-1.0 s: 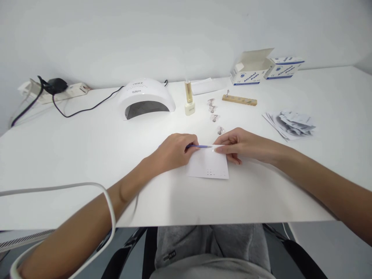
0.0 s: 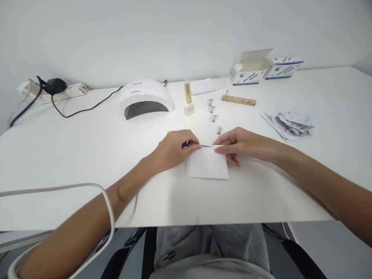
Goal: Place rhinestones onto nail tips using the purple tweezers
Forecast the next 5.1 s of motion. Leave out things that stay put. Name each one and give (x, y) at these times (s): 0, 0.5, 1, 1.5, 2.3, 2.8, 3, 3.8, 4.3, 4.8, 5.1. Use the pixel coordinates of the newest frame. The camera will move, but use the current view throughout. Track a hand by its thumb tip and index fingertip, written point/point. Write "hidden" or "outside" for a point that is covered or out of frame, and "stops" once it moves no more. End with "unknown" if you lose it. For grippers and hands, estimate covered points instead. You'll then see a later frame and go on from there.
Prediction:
purple tweezers: (185, 144) (184, 142) (184, 141) (186, 139) (185, 138) (185, 140) (185, 140) (186, 141) (184, 139) (173, 117) (171, 116)
nail tip on clear stand: (219, 130) (219, 130) (220, 132) (216, 135) stops
left hand: (198, 145)/(198, 147) (197, 140)/(197, 144) (198, 140)/(197, 143) (197, 139)/(197, 141) (197, 137)/(195, 140) (197, 138)/(195, 141) (197, 138)/(195, 141) (198, 138)/(196, 142) (197, 136)/(196, 140) (179, 107)/(179, 112) (183, 108)/(176, 110)
right hand: (216, 154)/(213, 155) (232, 121)/(234, 127) (217, 136)/(217, 134) (214, 137)/(218, 137) (211, 137)/(222, 138) (211, 139)/(222, 139) (211, 139)/(222, 140) (212, 139)/(221, 140) (211, 139)/(222, 140) (212, 140)/(217, 141) (211, 140)/(217, 142)

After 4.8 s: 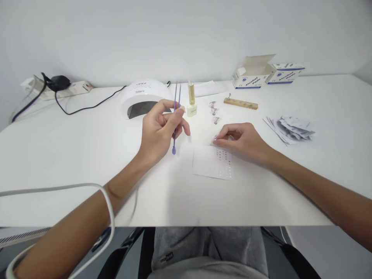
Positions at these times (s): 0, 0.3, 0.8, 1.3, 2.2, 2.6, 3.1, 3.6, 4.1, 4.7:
purple tweezers: (177, 118) (175, 116) (186, 127) (185, 128) (186, 129) (181, 126) stops
nail tip on clear stand: (216, 138) (216, 139) (217, 140) (216, 139) (217, 139) (218, 137) (221, 136) (221, 135) (223, 137) (226, 134)
left hand: (184, 108)/(182, 112) (187, 110)/(180, 111) (200, 123)/(195, 131) (203, 124)/(197, 132) (204, 126)/(198, 133) (197, 123)/(192, 129) stops
right hand: (214, 141)/(218, 143) (213, 141)/(219, 144) (212, 142)/(223, 146) (212, 141)/(224, 145) (214, 141)/(224, 145) (216, 139)/(218, 139) (220, 137)/(223, 138) (220, 138)/(221, 136) (221, 138)/(224, 138) (226, 134)/(227, 132)

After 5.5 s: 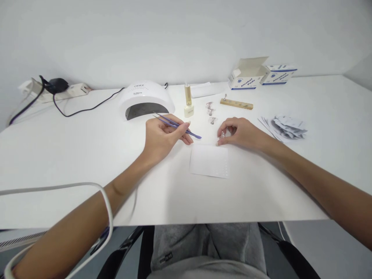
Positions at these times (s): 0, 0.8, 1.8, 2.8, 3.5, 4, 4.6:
purple tweezers: (177, 126) (177, 126) (180, 133) (186, 151) stops
left hand: (192, 124)/(187, 130) (193, 123)/(188, 130) (193, 130)/(198, 126) (200, 152)/(198, 154) stops
right hand: (216, 144)/(220, 137) (217, 138)/(221, 134) (216, 165)/(225, 153) (217, 154)/(222, 160) stops

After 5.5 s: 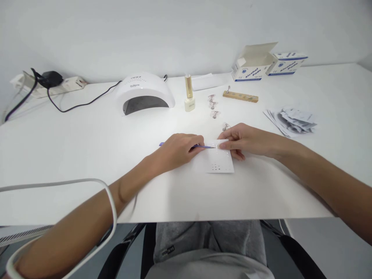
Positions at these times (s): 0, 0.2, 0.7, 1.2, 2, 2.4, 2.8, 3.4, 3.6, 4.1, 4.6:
purple tweezers: (189, 146) (189, 146) (189, 146) (188, 145) (188, 145) (186, 144) (187, 145) (187, 145) (187, 145) (180, 140) (181, 141)
left hand: (204, 147)/(201, 150) (204, 147)/(201, 150) (205, 147)/(201, 150) (203, 147)/(200, 149) (203, 147)/(201, 148) (201, 146)/(200, 146) (202, 148)/(201, 148) (203, 148)/(201, 149) (202, 146)/(200, 148) (196, 143)/(193, 145) (196, 143)/(194, 144)
right hand: (218, 149)/(223, 155) (218, 149)/(224, 155) (217, 149)/(221, 155) (218, 145)/(218, 153) stops

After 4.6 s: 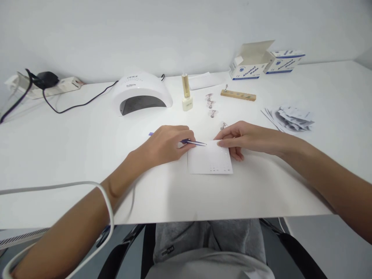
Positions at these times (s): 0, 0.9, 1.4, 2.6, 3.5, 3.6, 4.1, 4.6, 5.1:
white rhinestone sticker sheet: (210, 157) (211, 157) (215, 160) (215, 158) (207, 159) (207, 159) (205, 156) (201, 149) (202, 149)
left hand: (194, 142)/(192, 144) (197, 144)/(194, 145) (198, 144)/(196, 144) (199, 141)/(198, 143) (202, 140)/(194, 143) (201, 140)/(193, 142) (196, 138)/(189, 140) stops
right hand: (218, 147)/(214, 151) (216, 149)/(212, 147) (217, 147)/(215, 148) (214, 145)/(217, 145) (213, 149)/(211, 149) (212, 149)/(212, 151) (212, 145)/(216, 152) (212, 142)/(207, 142) (212, 143)/(209, 145)

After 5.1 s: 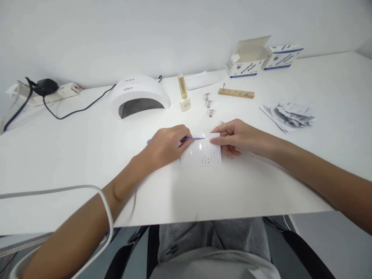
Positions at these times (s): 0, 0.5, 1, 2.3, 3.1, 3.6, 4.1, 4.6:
white rhinestone sticker sheet: (201, 150) (202, 150) (201, 151) (202, 152) (202, 153) (202, 151) (206, 161) (206, 161)
right hand: (211, 144)/(207, 145) (210, 144)/(207, 145) (211, 145)/(211, 149) (211, 145)/(210, 149) (212, 146)/(209, 149) (210, 145)/(206, 140) (228, 128)/(223, 122) (218, 128)/(221, 128)

